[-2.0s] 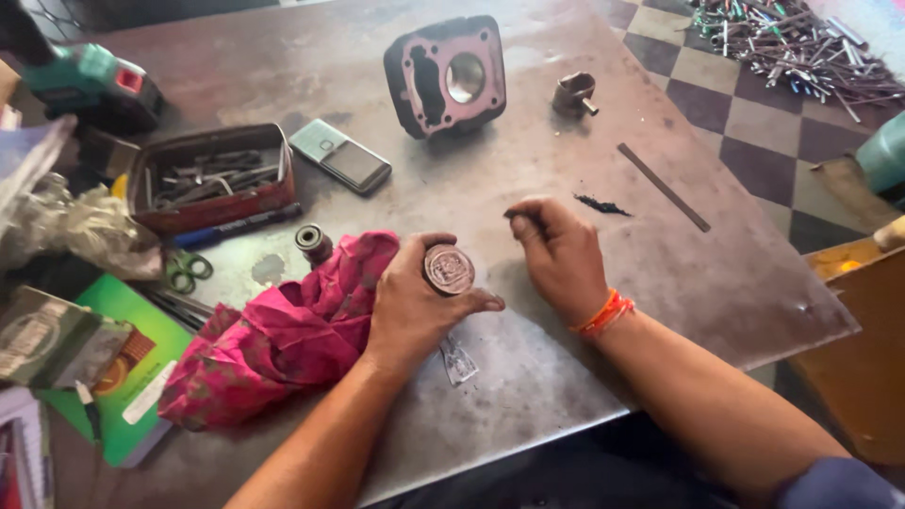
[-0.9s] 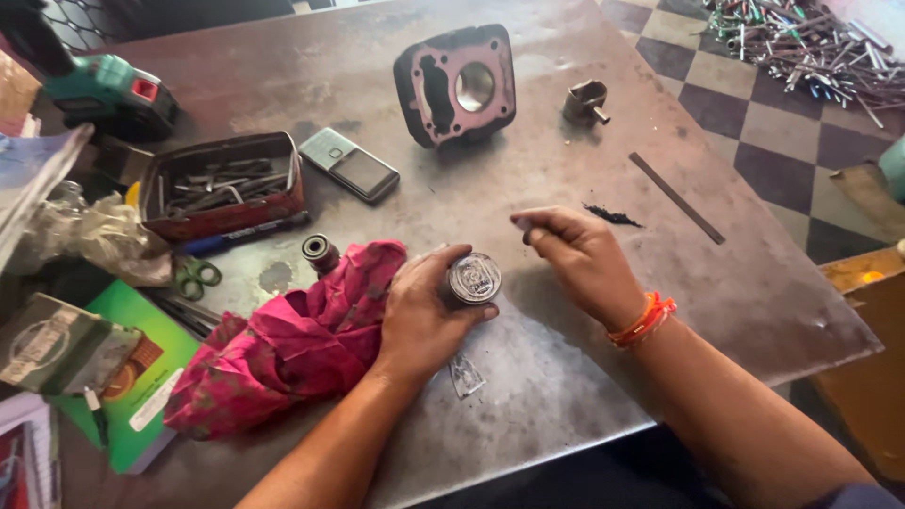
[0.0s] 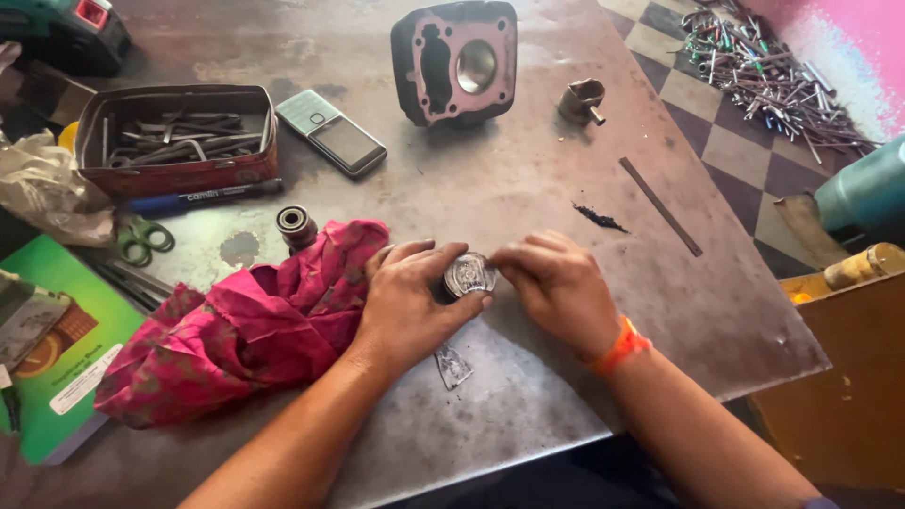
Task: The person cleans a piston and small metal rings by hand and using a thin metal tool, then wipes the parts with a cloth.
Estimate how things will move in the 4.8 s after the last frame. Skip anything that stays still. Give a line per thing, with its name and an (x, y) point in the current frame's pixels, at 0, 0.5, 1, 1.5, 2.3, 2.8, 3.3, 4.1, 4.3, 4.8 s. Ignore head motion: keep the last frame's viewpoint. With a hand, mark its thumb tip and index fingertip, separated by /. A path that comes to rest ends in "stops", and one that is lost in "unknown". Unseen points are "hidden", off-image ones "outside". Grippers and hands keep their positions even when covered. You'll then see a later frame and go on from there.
right hand: (505, 263)/(494, 255) (505, 267)/(495, 262) (505, 278)/(495, 274) (504, 277)/(495, 272) (496, 269)/(489, 265) (501, 257)/(491, 253) (502, 257)/(497, 256) (499, 257)/(490, 255) (502, 259)/(495, 257) (508, 254)/(497, 253)

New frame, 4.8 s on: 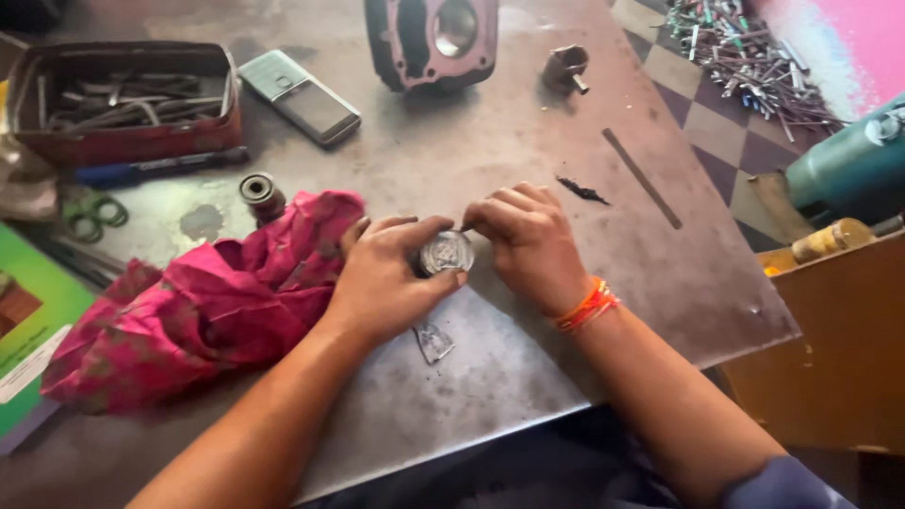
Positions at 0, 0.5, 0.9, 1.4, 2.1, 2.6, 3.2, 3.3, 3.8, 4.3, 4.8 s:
small dark sandpaper piece: (465, 228) (478, 243) (461, 227) (470, 234) (458, 236) (464, 236) (473, 239) (459, 235) (472, 237) (472, 244) (462, 235)
right hand: (492, 227)/(481, 226) (484, 239)/(471, 236) (493, 227)/(481, 224) (481, 237)/(467, 233) (487, 235)/(473, 232) (485, 235)/(471, 235) (491, 247)/(472, 246) (488, 237)/(472, 235) (485, 243)/(470, 241) (489, 241)/(474, 239) (491, 235)/(480, 234)

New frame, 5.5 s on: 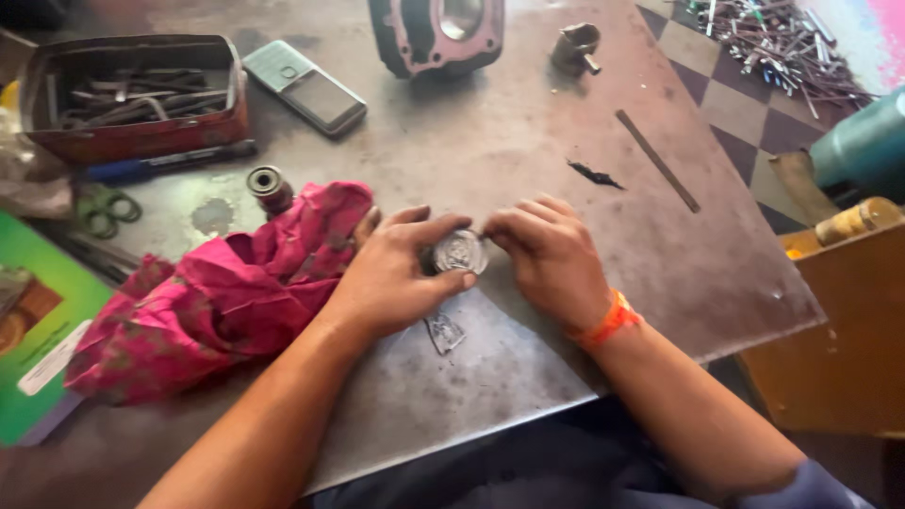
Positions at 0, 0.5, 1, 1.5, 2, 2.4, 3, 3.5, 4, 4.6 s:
small dark sandpaper piece: (484, 235) (501, 240) (479, 247) (459, 243) hidden hidden hidden hidden hidden hidden
left hand: (471, 282)/(467, 219) (476, 286)/(461, 221) (476, 288)/(457, 231) (473, 283)/(460, 230) (471, 275)/(461, 229) (469, 279)/(460, 231) (475, 280)/(471, 241) (474, 289)/(463, 243) (472, 276)/(466, 228) (471, 275)/(474, 238)
right hand: (499, 227)/(490, 224) (515, 236)/(506, 231) (495, 248)/(484, 237) (479, 247)/(464, 236) (473, 252)/(456, 244) (474, 255)/(451, 242) (475, 252)/(451, 240) (480, 259)/(457, 247) (469, 249)/(451, 242) (469, 258)/(452, 249)

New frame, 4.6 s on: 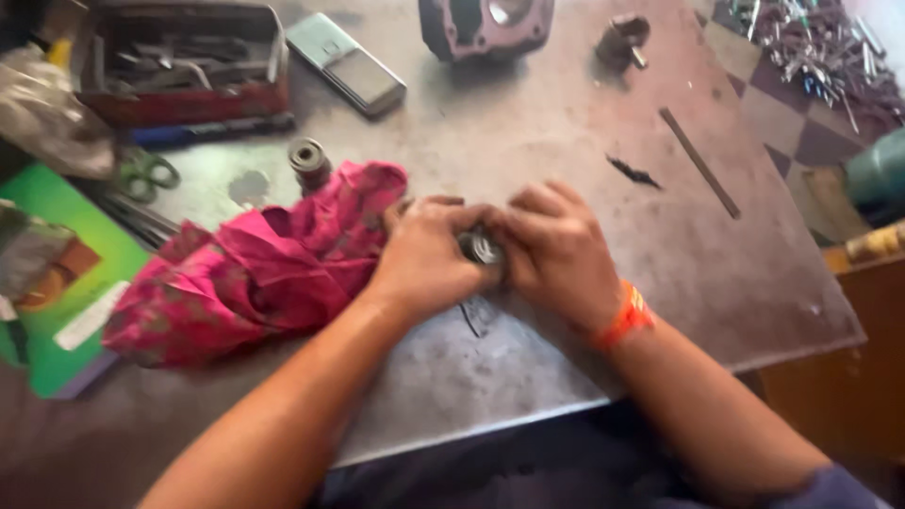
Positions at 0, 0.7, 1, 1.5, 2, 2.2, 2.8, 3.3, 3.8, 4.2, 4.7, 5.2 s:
small dark sandpaper piece: hidden hidden hidden hidden (503, 210) (519, 214) hidden hidden hidden hidden hidden (532, 209)
left hand: (494, 265)/(498, 227) (487, 270)/(489, 229) (494, 271)/(489, 218) (496, 276)/(487, 218) (507, 281)/(484, 224) (518, 287)/(473, 204) (491, 267)/(478, 224) (492, 270)/(476, 231) (497, 272)/(479, 228) (496, 271)/(480, 228) (498, 269)/(478, 226) (520, 285)/(463, 202)
right hand: (495, 247)/(479, 236) (498, 240)/(478, 231) (497, 240)/(477, 231) (502, 238)/(490, 229) (524, 213)/(513, 205) (536, 216)/(528, 206) (492, 235)/(479, 227) (499, 230)/(485, 219) (505, 227)/(493, 221) (504, 231)/(488, 223) (509, 227)/(495, 217) (544, 214)/(536, 207)

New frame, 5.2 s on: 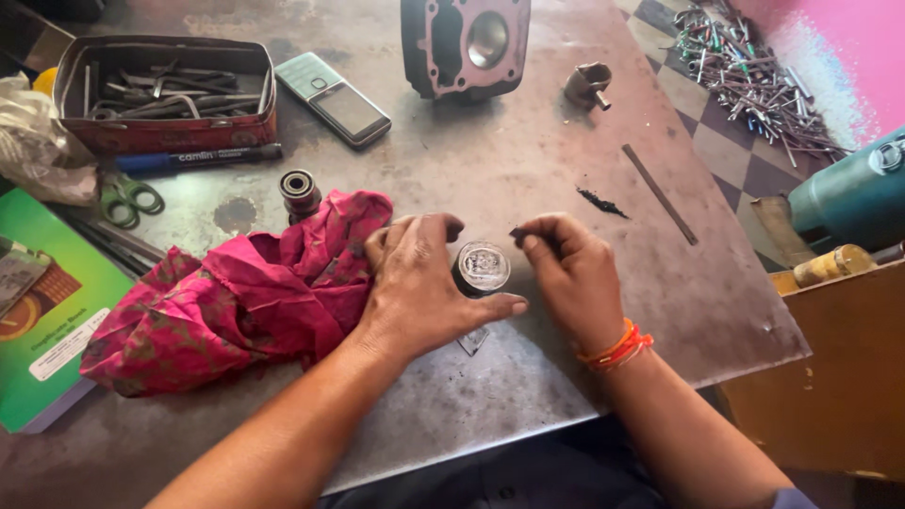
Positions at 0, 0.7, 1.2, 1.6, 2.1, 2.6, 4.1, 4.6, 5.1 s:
round metal piston: (482, 267) (464, 266) (467, 266) stops
small dark sandpaper piece: (518, 235) (490, 249) (498, 266) (493, 246) (526, 251) (496, 253) (503, 267) (499, 254) (496, 253)
left hand: (509, 307)/(453, 228) (485, 291)/(468, 240) (488, 290)/(466, 241) (488, 291)/(470, 239) (495, 292)/(472, 241) stops
right hand: (529, 239)/(521, 232) (506, 245)/(497, 239) (507, 258)/(497, 256) (510, 251)/(505, 249) (525, 252)/(516, 247) (508, 261)/(501, 255) (515, 265)/(508, 260) (513, 259)/(506, 252) (508, 258)/(499, 256)

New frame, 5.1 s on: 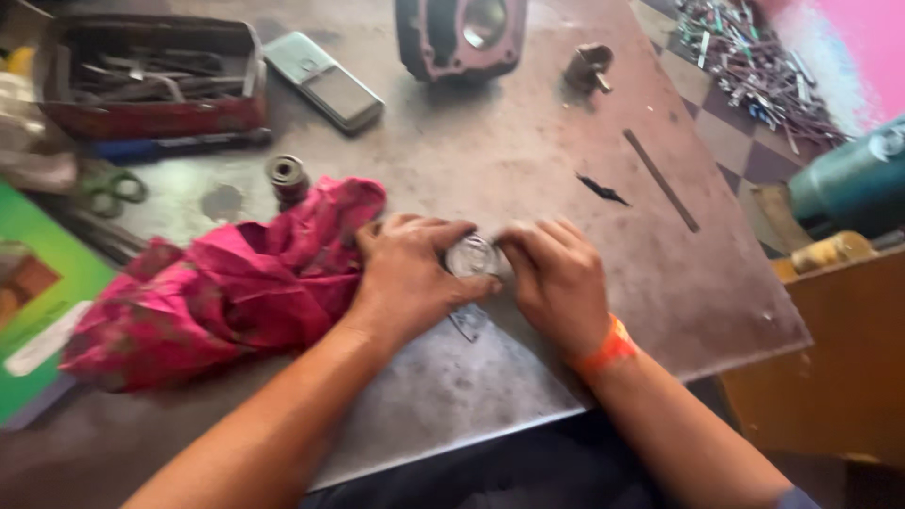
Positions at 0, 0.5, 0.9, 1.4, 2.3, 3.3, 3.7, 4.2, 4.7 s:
small dark sandpaper piece: (496, 243) (497, 253) (496, 265) (492, 245) (506, 250) (505, 259) (512, 259) (520, 248) (510, 265)
right hand: (508, 248)/(499, 246) (511, 249)/(501, 246) (502, 256)/(497, 253) (503, 249)/(496, 245) (520, 256)/(513, 254) (519, 258)/(511, 253) (515, 262)/(511, 258) (529, 245)/(524, 240) (518, 265)/(512, 259)

